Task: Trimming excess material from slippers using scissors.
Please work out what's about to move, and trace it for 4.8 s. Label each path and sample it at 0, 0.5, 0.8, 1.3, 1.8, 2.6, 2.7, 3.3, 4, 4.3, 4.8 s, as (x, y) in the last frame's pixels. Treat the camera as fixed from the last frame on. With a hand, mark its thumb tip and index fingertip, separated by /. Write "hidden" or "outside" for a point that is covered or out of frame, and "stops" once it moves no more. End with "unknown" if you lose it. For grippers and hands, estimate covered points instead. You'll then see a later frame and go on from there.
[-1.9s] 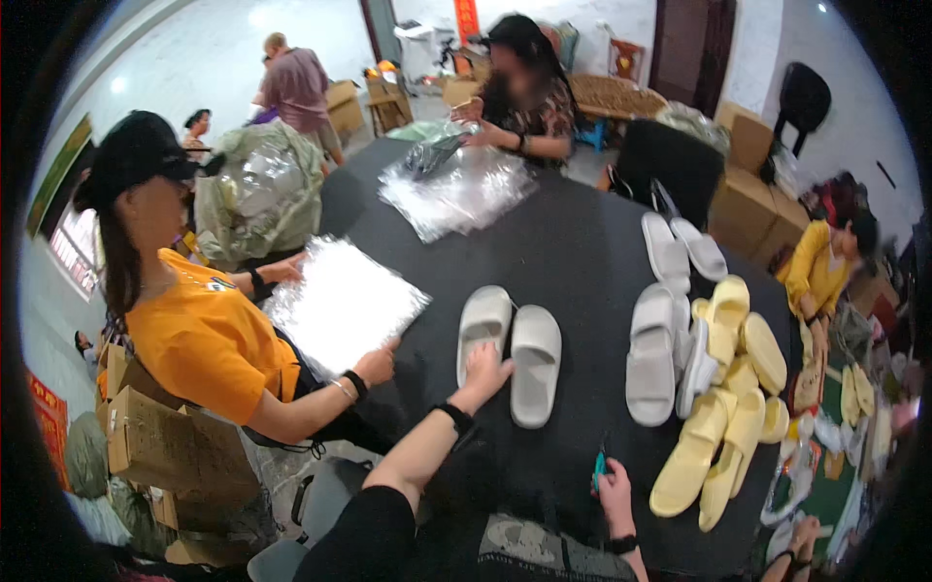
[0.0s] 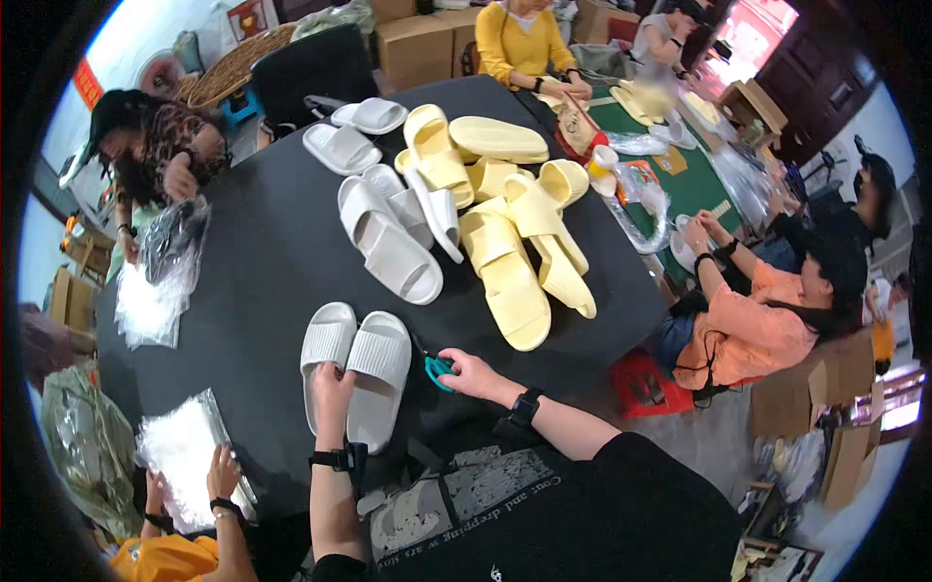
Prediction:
pair of light grey slippers: (357, 371) (365, 371) (371, 367) (365, 369) (369, 369) (370, 371) (370, 370) (354, 392) (358, 403) (359, 405) (341, 405)
teal-handled scissors: (434, 365) (446, 361) (463, 341) (424, 343) (430, 358) (427, 357) (427, 356) (421, 365) (412, 386) (417, 382) (417, 397)
left hand: (347, 375)/(338, 375) (363, 396)/(357, 385) (372, 402)/(363, 398) (378, 412)/(357, 405) (369, 428)/(348, 421) (378, 378)/(357, 369) (378, 376)/(359, 368) (351, 409)/(351, 399) (358, 425)/(360, 410) (357, 426)/(358, 410) (333, 425)/(329, 407)
right hand: (441, 378)/(441, 353) (452, 370)/(445, 351) (467, 350)/(461, 330) (434, 353)/(424, 329) (439, 371)/(432, 345) (435, 374)/(433, 344) (436, 374)/(434, 344) (433, 383)/(425, 351) (423, 402)/(411, 368) (426, 397)/(415, 366) (431, 414)/(411, 382)

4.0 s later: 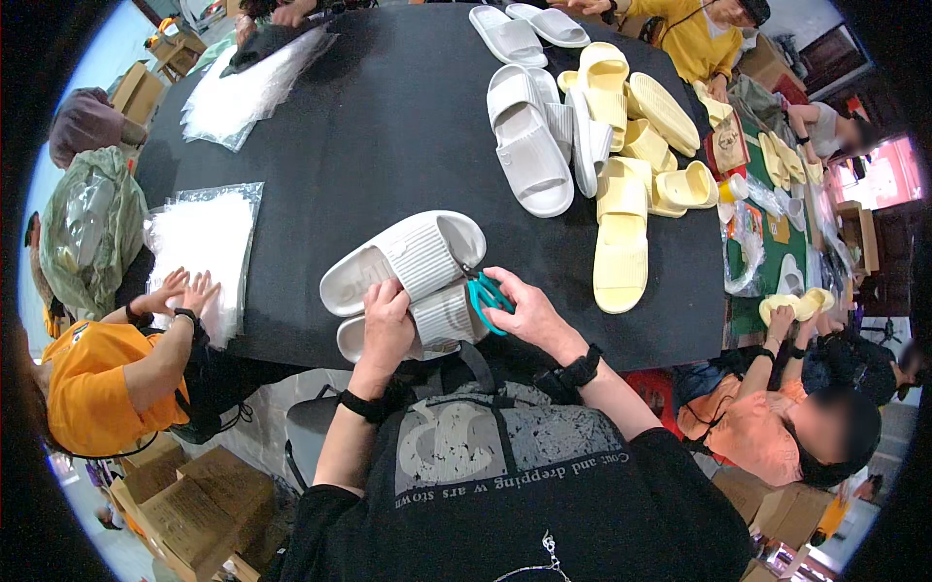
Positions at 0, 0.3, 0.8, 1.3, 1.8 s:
pair of light grey slippers: (415, 284) (414, 285) (394, 278) stops
left hand: (402, 306)/(413, 291) (401, 306)/(411, 291) (375, 295)/(380, 273) (384, 299)/(386, 296) (376, 298)/(379, 287)
right hand: (487, 313)/(490, 274) (491, 310)/(494, 274) (488, 329)/(483, 288) (491, 328)/(488, 292) (479, 316)/(472, 286)

